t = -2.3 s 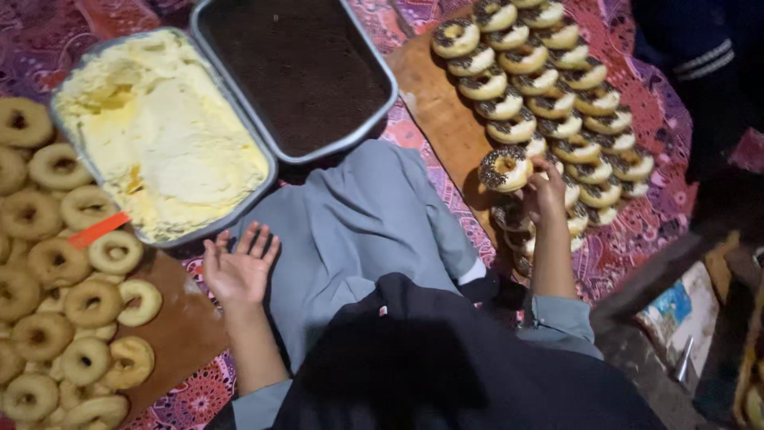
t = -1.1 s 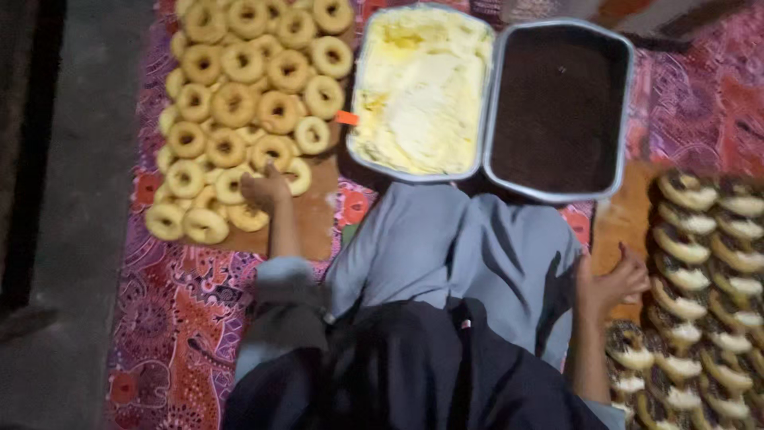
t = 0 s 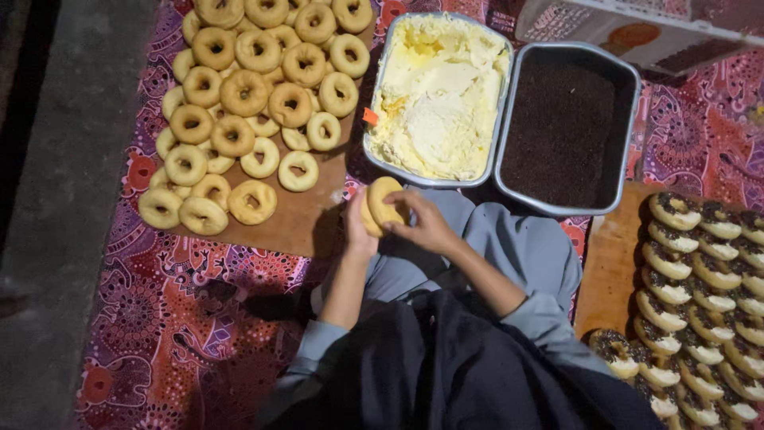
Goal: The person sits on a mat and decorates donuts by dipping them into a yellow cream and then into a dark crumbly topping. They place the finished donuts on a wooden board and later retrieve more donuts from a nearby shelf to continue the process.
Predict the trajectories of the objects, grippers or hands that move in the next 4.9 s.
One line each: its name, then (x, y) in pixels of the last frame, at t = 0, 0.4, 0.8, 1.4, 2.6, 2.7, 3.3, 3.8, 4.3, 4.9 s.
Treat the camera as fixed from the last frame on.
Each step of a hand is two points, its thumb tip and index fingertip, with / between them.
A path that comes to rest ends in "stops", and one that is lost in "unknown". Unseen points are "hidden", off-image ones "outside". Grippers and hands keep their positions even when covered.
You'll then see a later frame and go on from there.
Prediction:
pale ring donut: (386, 201) (388, 188) (386, 187) (434, 149) (530, 175) (540, 171) (628, 318) (614, 332) stops
golden ring donut: (370, 215) (376, 205) (373, 200) (395, 191) (441, 199) (443, 197) (463, 220) (501, 255) (543, 163) (652, 274)
left hand: (358, 193)/(366, 187) (357, 185)/(377, 179) (358, 185)/(379, 177) (368, 181)/(386, 168) (405, 183)/(431, 176) (404, 184)/(429, 177) (419, 199)/(444, 194) (464, 223)/(488, 232) (408, 198)/(420, 203) (360, 191)/(375, 197)
right hand: (398, 219)/(400, 196) (410, 194)/(406, 177) (404, 192)/(402, 176) (412, 181)/(416, 160) (529, 180)/(534, 168) (535, 181)/(539, 170) (645, 340)/(652, 327) (583, 291)/(570, 273) (532, 169)/(538, 160) (658, 295)/(655, 282)

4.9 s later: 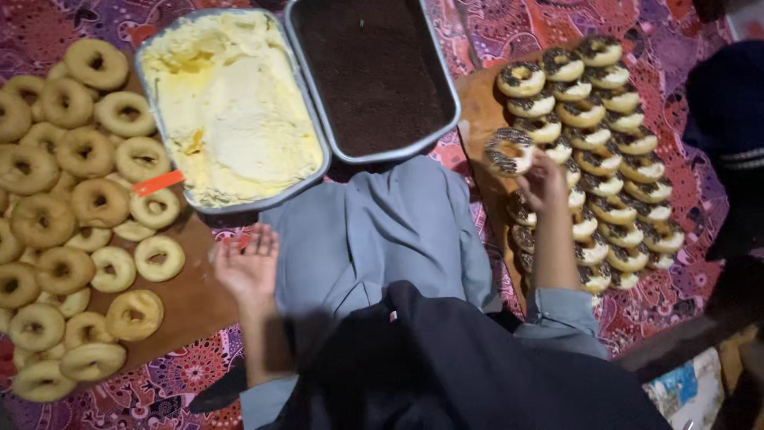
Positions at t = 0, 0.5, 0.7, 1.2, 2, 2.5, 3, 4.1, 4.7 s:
golden ring donut: (510, 152) (509, 182) (499, 189) stops
small pale ring donut: (159, 258) (159, 258) (159, 258) (119, 308) (269, 210) (226, 175) (208, 223) (200, 264) (239, 230)
orange-golden donut: (135, 315) (135, 315) (135, 315) (129, 349) (244, 248) (242, 236) (232, 241) (242, 255) (250, 236)
left hand: (220, 242)/(240, 237) (195, 271)/(210, 263) (158, 278)/(173, 278) (124, 300)/(118, 330) (219, 257)/(223, 237) (202, 248)/(215, 225) (199, 246)/(214, 221) (202, 260)/(212, 231) (216, 247)/(233, 218)
right hand: (535, 159)/(529, 148) (529, 183)/(542, 185) (506, 174)/(516, 167) (473, 153)/(477, 138) (272, 223)/(282, 208) (241, 202)/(227, 184) (244, 221)/(225, 207) (247, 259)/(216, 243) (273, 234)/(251, 216)

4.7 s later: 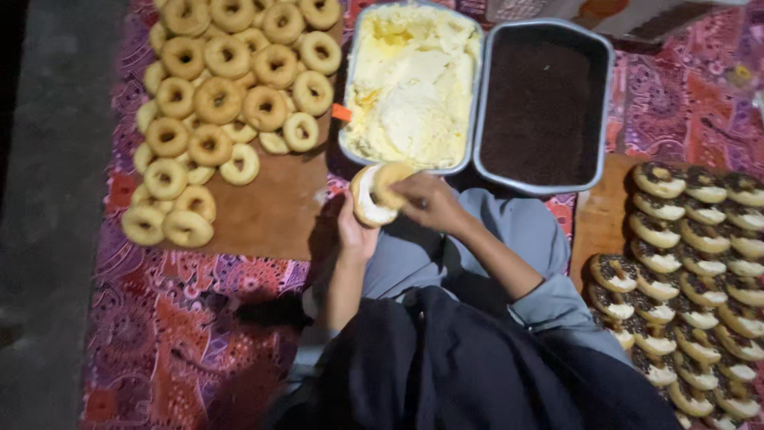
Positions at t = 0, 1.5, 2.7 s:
small pale ring donut: (393, 184) (606, 244) (614, 251)
orange-golden donut: (371, 198) (423, 209) (524, 164)
left hand: (345, 192)/(367, 177) (394, 196)/(422, 189) (356, 224)/(354, 203)
right hand: (402, 204)/(395, 180) (615, 265)/(623, 261) (543, 161)/(531, 151)

